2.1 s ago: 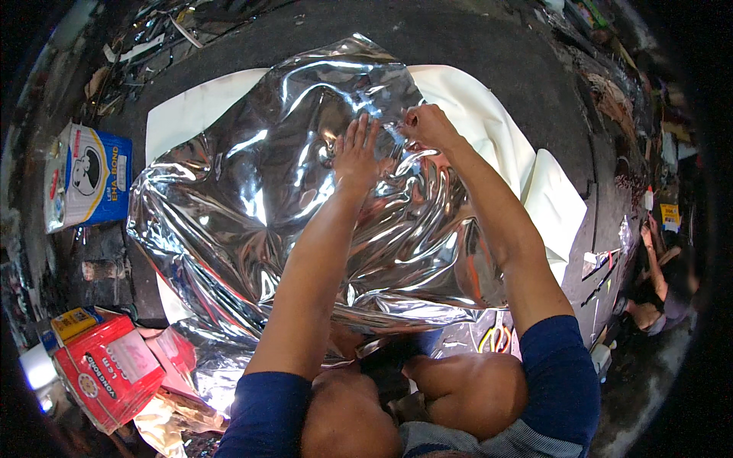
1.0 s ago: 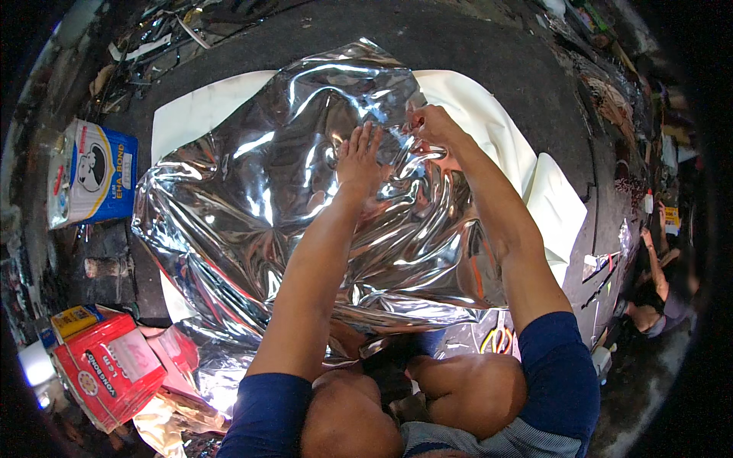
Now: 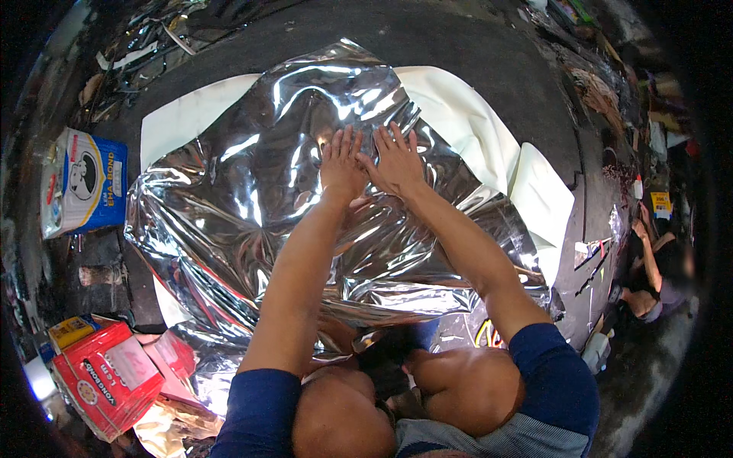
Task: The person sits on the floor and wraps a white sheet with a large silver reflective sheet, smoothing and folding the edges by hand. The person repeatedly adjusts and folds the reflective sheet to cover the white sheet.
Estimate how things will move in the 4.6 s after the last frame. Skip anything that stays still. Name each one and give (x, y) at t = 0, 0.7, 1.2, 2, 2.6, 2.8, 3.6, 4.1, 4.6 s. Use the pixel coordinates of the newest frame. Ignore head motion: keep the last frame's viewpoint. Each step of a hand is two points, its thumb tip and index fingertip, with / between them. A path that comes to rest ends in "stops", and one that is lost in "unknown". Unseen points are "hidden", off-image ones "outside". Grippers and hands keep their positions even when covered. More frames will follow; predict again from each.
right hand: (363, 156)/(379, 129) (368, 158)/(380, 133) (372, 155)/(382, 133) (370, 163)/(380, 142) (361, 151)/(375, 128) (363, 163)/(376, 136) (360, 154)/(375, 128) (375, 128)/(385, 107) (381, 136)/(382, 119)

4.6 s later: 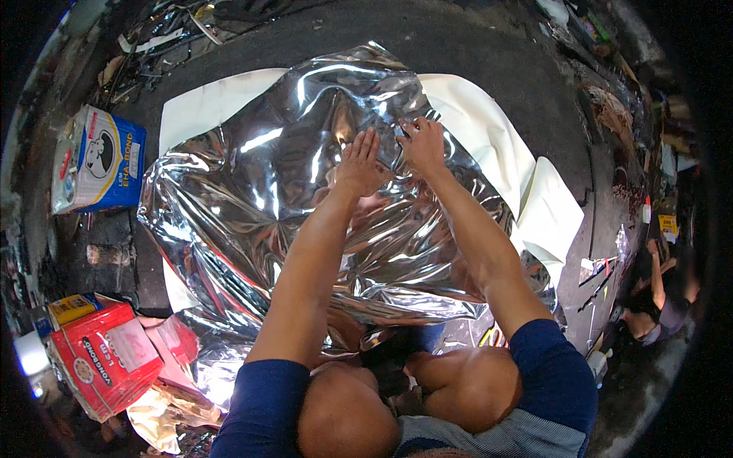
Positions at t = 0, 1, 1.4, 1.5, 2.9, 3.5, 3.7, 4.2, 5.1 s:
large silver reflective sheet: (332, 205) (331, 206) (331, 206) (331, 206) (357, 231) (390, 406) (363, 414) (350, 402) (350, 436)
right hand: (399, 140)/(402, 123) (402, 134)/(404, 125) (396, 134)/(403, 123) (397, 132)/(401, 124) (487, 111)/(480, 113) (594, 317)/(571, 325) (565, 351)/(533, 357) (493, 371)/(494, 349) (497, 413)/(501, 386)

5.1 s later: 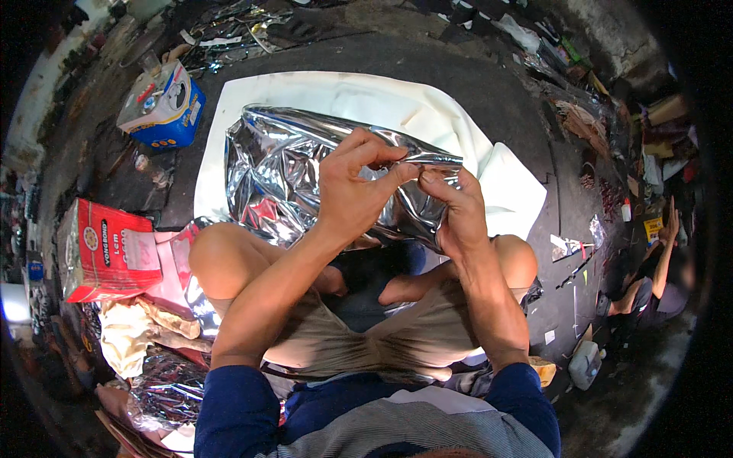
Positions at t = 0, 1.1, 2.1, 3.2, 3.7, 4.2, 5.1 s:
left hand: (413, 171)/(405, 150) (230, 116)/(218, 108) (378, 196)/(364, 165) (368, 168)/(365, 166) (215, 127)/(217, 133) (392, 190)/(393, 171) (448, 127)/(415, 71)
right hand: (426, 177)/(423, 160) (433, 172)/(424, 170) (409, 180)/(400, 179) (423, 170)/(413, 166) (450, 155)/(431, 158) (437, 170)/(431, 166) (425, 175)/(417, 168)

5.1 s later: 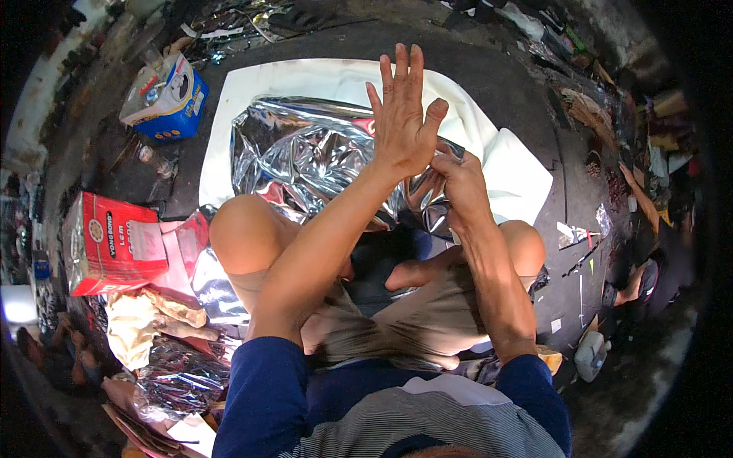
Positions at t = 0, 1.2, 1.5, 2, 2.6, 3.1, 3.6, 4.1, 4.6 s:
large silver reflective sheet: (338, 164) (356, 168) (359, 158) (354, 169) (347, 163) (359, 165) (352, 171) stops
left hand: (452, 107)/(419, 53) (371, 132)/(373, 123) (393, 150)/(397, 135) (301, 100)/(372, 82) (417, 106)/(386, 81) (318, 80)/(280, 78) (408, 174)/(406, 169) (406, 168)/(405, 159) (424, 131)/(418, 104)
right hand: (431, 156)/(422, 149) (468, 130)/(453, 136) (477, 124)/(458, 116) (466, 136)/(461, 140) (459, 140)/(446, 150) (472, 144)/(460, 148) (464, 159)/(456, 162) (473, 161)/(457, 159) (459, 170)/(449, 164)

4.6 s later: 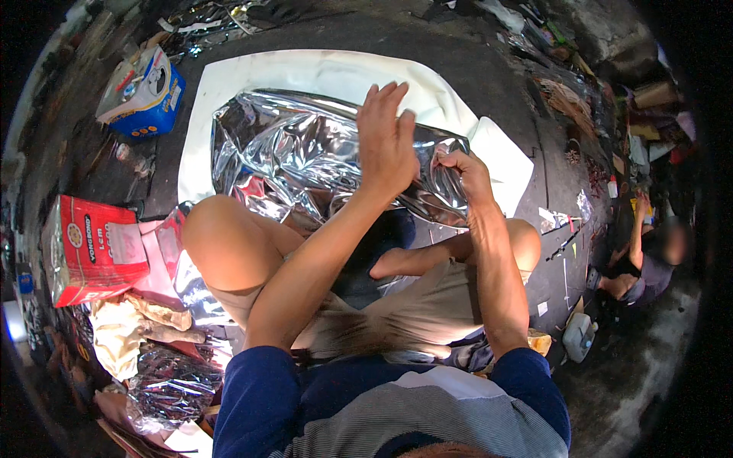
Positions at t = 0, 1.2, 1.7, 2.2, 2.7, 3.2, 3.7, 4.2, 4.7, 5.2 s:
left hand: (407, 117)/(400, 91) (401, 153)/(398, 135) (405, 140)/(400, 135) (426, 176)/(411, 178) (401, 148)/(403, 138) (409, 151)/(406, 147) (363, 124)/(359, 128) (402, 155)/(397, 146) (400, 148)/(394, 141) (393, 153)/(389, 145)
right hand: (441, 156)/(431, 150) (453, 163)/(448, 152) (449, 158)/(445, 148) (454, 151)/(451, 144) (452, 159)/(447, 149) (450, 162)/(443, 145) (461, 149)/(454, 143) (456, 152)/(450, 142) (446, 155)/(441, 147) (447, 149)/(440, 147)

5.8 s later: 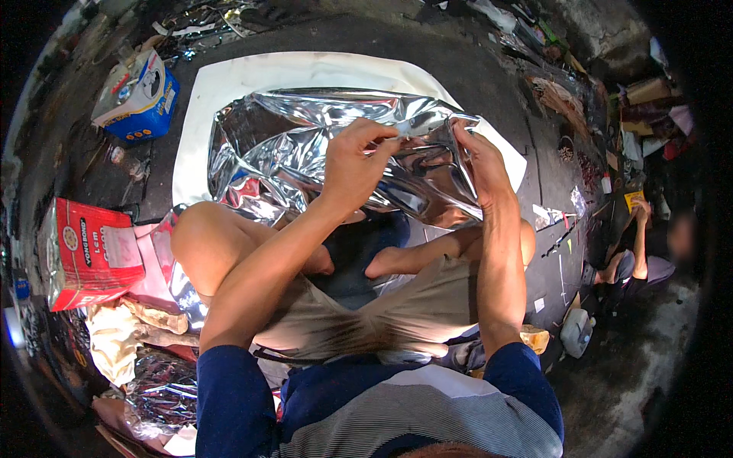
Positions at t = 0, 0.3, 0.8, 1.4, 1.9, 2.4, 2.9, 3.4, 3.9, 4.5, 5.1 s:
large silver reflective sheet: (332, 158) (336, 156) (336, 156) (337, 160) (317, 161) (316, 165) (309, 160) (310, 159) (334, 156) (323, 152) (320, 150)
left hand: (395, 143)/(394, 132) (410, 151)/(408, 136) (406, 142)/(405, 142) (136, 24)/(135, 35) (413, 231)/(418, 172) (410, 268)/(426, 222) (389, 216)/(390, 201) (365, 143)/(366, 139) (164, 78)/(175, 73) (397, 136)/(384, 109) (392, 135)/(386, 118)
right hand: (460, 121)/(443, 130) (458, 126)/(440, 129) (456, 127)/(438, 126) (459, 138)/(441, 150) (436, 196)/(416, 159) (421, 169)/(416, 171) (441, 153)/(410, 130) (441, 148)/(415, 120) (459, 129)/(448, 128) (454, 131)/(435, 116) (449, 127)/(434, 113)

